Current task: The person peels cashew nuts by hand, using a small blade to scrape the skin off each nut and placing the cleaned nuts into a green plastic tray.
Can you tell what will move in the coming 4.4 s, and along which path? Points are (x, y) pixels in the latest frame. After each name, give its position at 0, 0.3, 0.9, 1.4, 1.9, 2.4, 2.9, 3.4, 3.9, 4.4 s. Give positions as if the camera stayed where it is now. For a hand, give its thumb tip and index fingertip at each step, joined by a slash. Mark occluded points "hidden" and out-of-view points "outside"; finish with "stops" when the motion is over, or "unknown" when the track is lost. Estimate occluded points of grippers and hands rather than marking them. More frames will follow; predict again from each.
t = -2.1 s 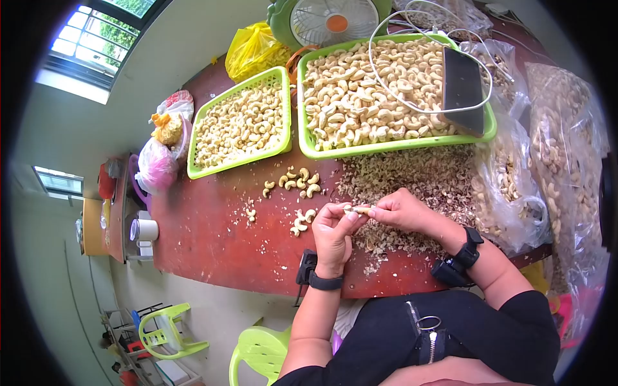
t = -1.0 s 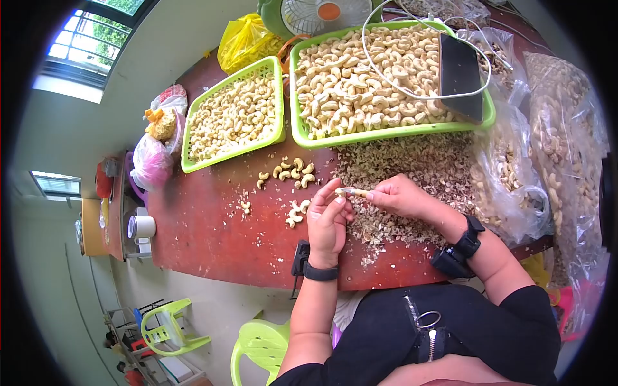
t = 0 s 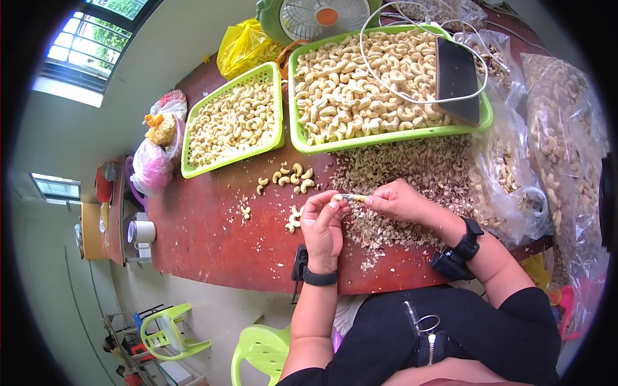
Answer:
left hand: (333, 204)/(330, 195) (334, 203)/(329, 193) (343, 207)/(337, 196) (344, 206)/(338, 195) (347, 204)/(337, 199) (333, 199)/(331, 191) (339, 200)/(338, 187) stops

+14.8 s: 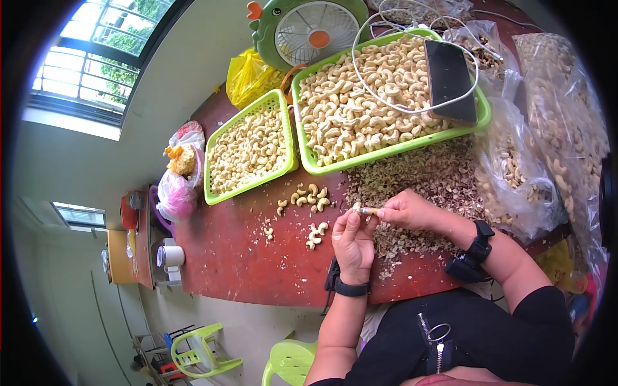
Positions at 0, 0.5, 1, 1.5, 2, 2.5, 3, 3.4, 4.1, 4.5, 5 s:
left hand: (352, 217)/(351, 211) (354, 220)/(350, 214) (353, 220)/(349, 216) (347, 216)/(343, 207) (352, 217)/(349, 209) (349, 217)/(349, 209) (353, 217)/(351, 210) (353, 216)/(350, 211) (226, 203)/(211, 199) (322, 208)/(320, 199) (313, 230)/(314, 220)

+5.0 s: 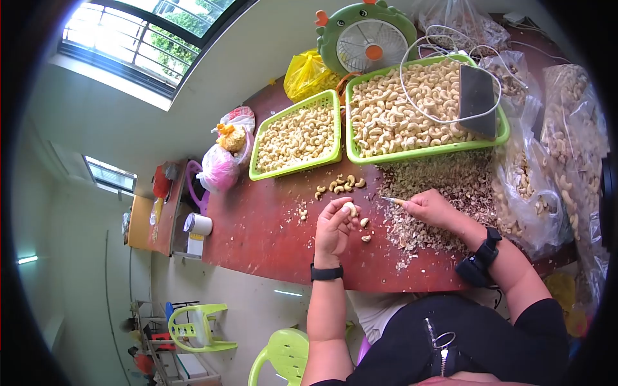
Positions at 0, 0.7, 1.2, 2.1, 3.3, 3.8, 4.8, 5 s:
small peeling knife: (396, 201) (394, 203) (393, 204) (394, 201) (392, 213) stops
cashew nut: (350, 208) (359, 219) (376, 216) hidden hidden hidden hidden hidden
left hand: (348, 208)/(349, 199) (360, 223)/(356, 216) (375, 215)/(372, 209) (324, 178)/(319, 173) (378, 216)/(376, 206) stops
right hand: (403, 206)/(414, 218) (403, 209)/(415, 218) (401, 209)/(413, 218) (402, 205)/(414, 216) (398, 215)/(413, 228) stops

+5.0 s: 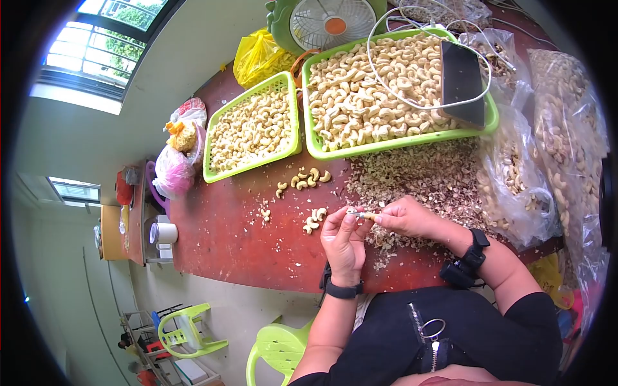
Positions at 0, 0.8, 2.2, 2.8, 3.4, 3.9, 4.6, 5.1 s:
small peeling knife: (367, 215) (368, 214) (367, 215) (371, 205) (389, 172) stops
left hand: (349, 217)/(346, 209) (350, 216)/(349, 211) (351, 218)/(350, 212) (354, 216)/(351, 208) (353, 198)/(351, 199) (377, 188)/(385, 174) (554, 67)/(533, 22) (286, 179)/(285, 169)
right hand: (375, 220)/(391, 231) (376, 219)/(390, 231) (376, 220)/(390, 231) (380, 208)/(393, 224) (398, 179)/(409, 193) (402, 183)/(410, 192) (404, 182)/(406, 184) (397, 181)/(406, 192)

